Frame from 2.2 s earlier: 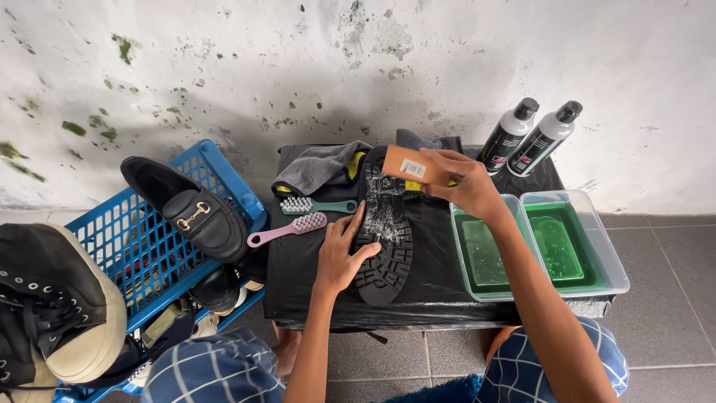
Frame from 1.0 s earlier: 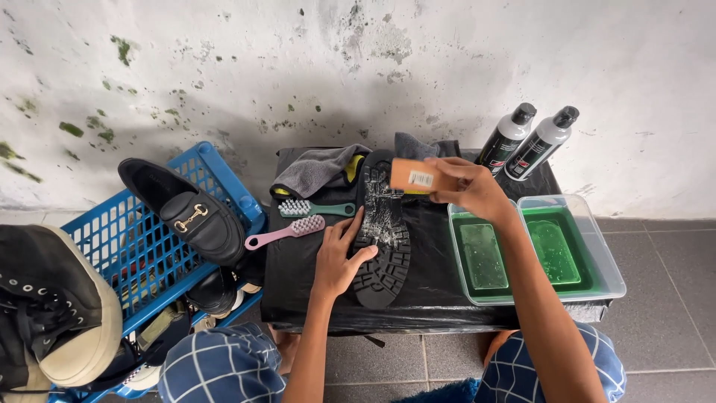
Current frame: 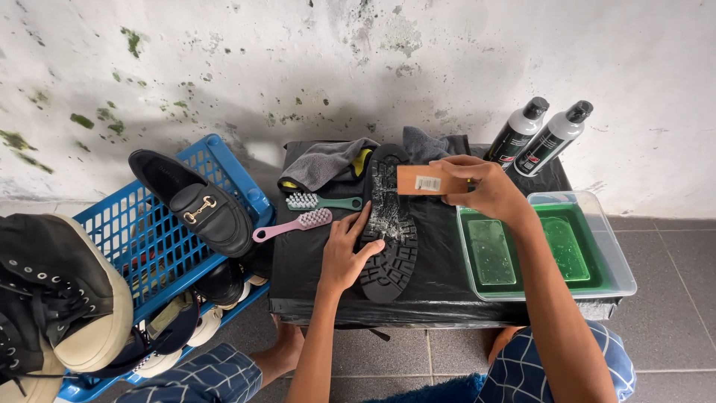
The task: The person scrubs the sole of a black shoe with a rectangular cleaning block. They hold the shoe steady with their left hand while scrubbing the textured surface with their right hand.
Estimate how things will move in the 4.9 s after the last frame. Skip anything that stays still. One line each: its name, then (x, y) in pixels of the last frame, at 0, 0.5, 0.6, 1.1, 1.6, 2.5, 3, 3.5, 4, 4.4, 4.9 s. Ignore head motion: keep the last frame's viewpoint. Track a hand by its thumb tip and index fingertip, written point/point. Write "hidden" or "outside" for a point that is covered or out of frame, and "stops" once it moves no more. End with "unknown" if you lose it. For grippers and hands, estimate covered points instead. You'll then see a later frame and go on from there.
orange-brown rectangular scrubbing brush with barcode: (432, 180) (437, 166) (435, 177) (445, 168) (436, 172) (419, 170) (424, 177) (423, 187) (428, 203) (430, 216) (420, 206)
right hand: (442, 200)/(438, 165) (443, 190)/(445, 155) (441, 196)/(439, 161) (450, 189)/(452, 154) (442, 193)/(443, 156) (424, 190)/(428, 153) (428, 200)/(432, 161) (429, 208)/(428, 172) (439, 221)/(431, 186) (442, 233)/(431, 197) (430, 228)/(423, 189)

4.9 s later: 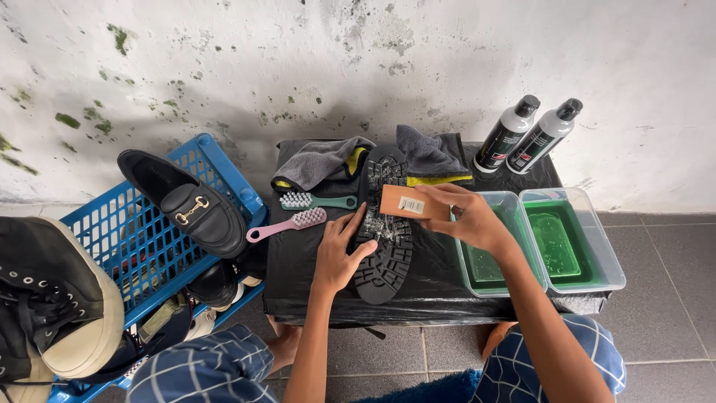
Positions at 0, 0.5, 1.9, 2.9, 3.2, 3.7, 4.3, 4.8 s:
orange-brown rectangular scrubbing brush with barcode: (415, 204) (407, 215) (407, 178) (415, 154) (416, 159) (391, 168) (422, 155) (427, 163)
right hand: (426, 226)/(418, 187) (419, 236)/(411, 197) (413, 197)/(417, 160) (412, 174)/(428, 140) (415, 179)/(429, 142) (393, 192)/(401, 152) (417, 175)/(432, 142) (430, 189)/(439, 150)

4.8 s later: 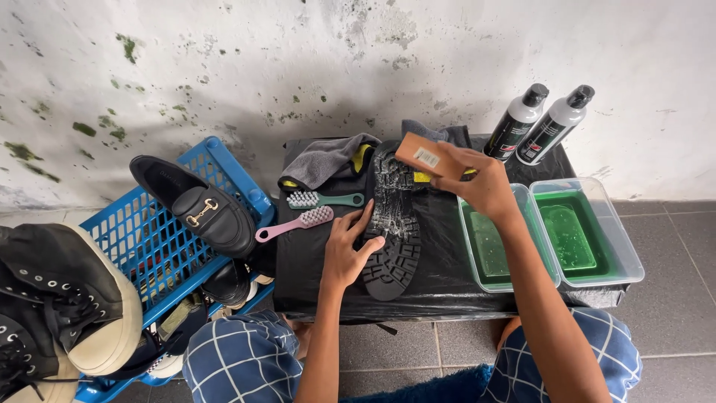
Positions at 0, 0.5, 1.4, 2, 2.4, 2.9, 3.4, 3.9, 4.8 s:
orange-brown rectangular scrubbing brush with barcode: (430, 158) (426, 200) (428, 215) (426, 206) (419, 208) (420, 201) (417, 205) (415, 222) (405, 212)
right hand: (434, 183)/(441, 144) (440, 218)/(429, 182) (444, 234)/(431, 197) (442, 224)/(430, 192) (434, 229)/(422, 192) (433, 226)/(428, 185) (432, 226)/(420, 189) (435, 238)/(416, 203) (417, 230)/(408, 193)

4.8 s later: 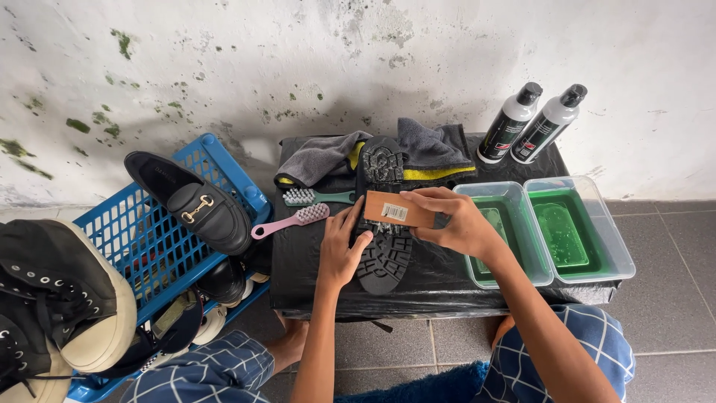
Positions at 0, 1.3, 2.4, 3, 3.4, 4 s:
orange-brown rectangular scrubbing brush with barcode: (399, 210) (401, 209) (419, 199) (392, 215) (414, 223) (415, 221)
right hand: (412, 228)/(403, 192) (415, 232)/(408, 197) (431, 224)/(426, 183) (394, 240)/(388, 220) (421, 244)/(399, 208) (428, 217)/(399, 204)

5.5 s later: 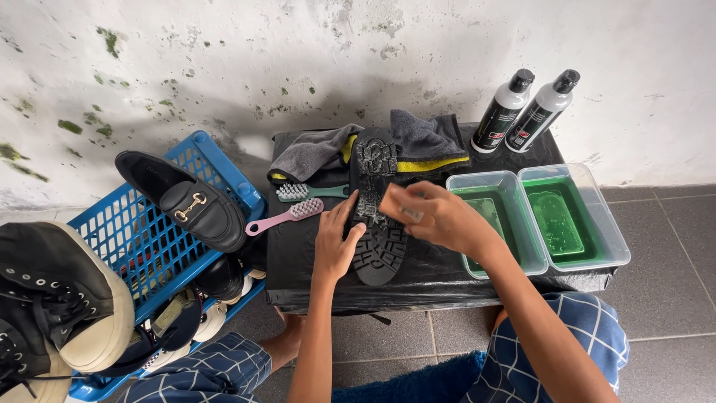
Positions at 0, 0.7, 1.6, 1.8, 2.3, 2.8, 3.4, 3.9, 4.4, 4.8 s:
orange-brown rectangular scrubbing brush with barcode: (408, 207) (420, 213) (422, 214) (423, 209) (424, 202) (417, 217) (404, 211) (393, 201) (391, 207) (390, 197)
left hand: (365, 223)/(357, 193) (364, 222)/(358, 192) (361, 224)/(353, 194) (362, 224)/(354, 196) (357, 220)/(352, 193) (355, 219)/(353, 195) (356, 219)/(353, 195) (355, 219)/(354, 195) (352, 216)/(354, 195) (349, 214)/(354, 194)
right hand: (407, 231)/(394, 204) (423, 230)/(400, 210) (424, 232)/(402, 210) (425, 224)/(404, 208) (424, 218)/(404, 204) (417, 234)/(394, 214) (407, 226)/(387, 216) (393, 220)/(377, 206) (387, 226)/(376, 201) (388, 215)/(378, 190)

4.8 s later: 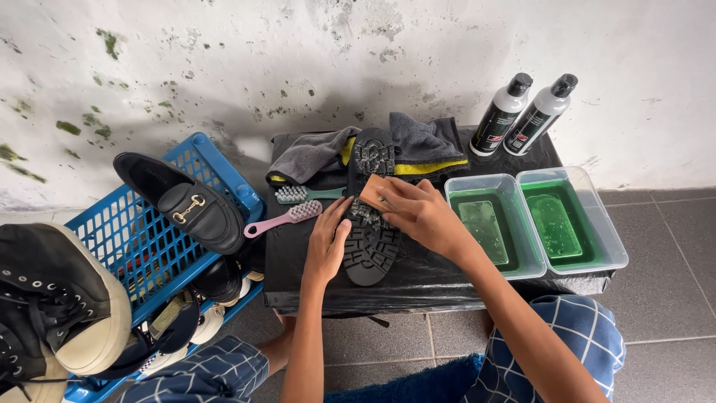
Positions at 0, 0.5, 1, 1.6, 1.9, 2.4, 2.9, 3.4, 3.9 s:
left hand: (347, 216)/(353, 195) (347, 216)/(353, 195) (347, 217)/(351, 195) (347, 216)/(353, 195) (347, 217)/(348, 191) (344, 216)/(348, 187) (368, 231)/(350, 189) stops
right hand: (386, 216)/(376, 191) (385, 230)/(372, 202) (387, 215)/(379, 191) (393, 218)/(380, 191) (394, 216)/(381, 189) (389, 225)/(378, 199) (397, 214)/(391, 201) (393, 225)/(384, 204) (401, 215)/(393, 190)

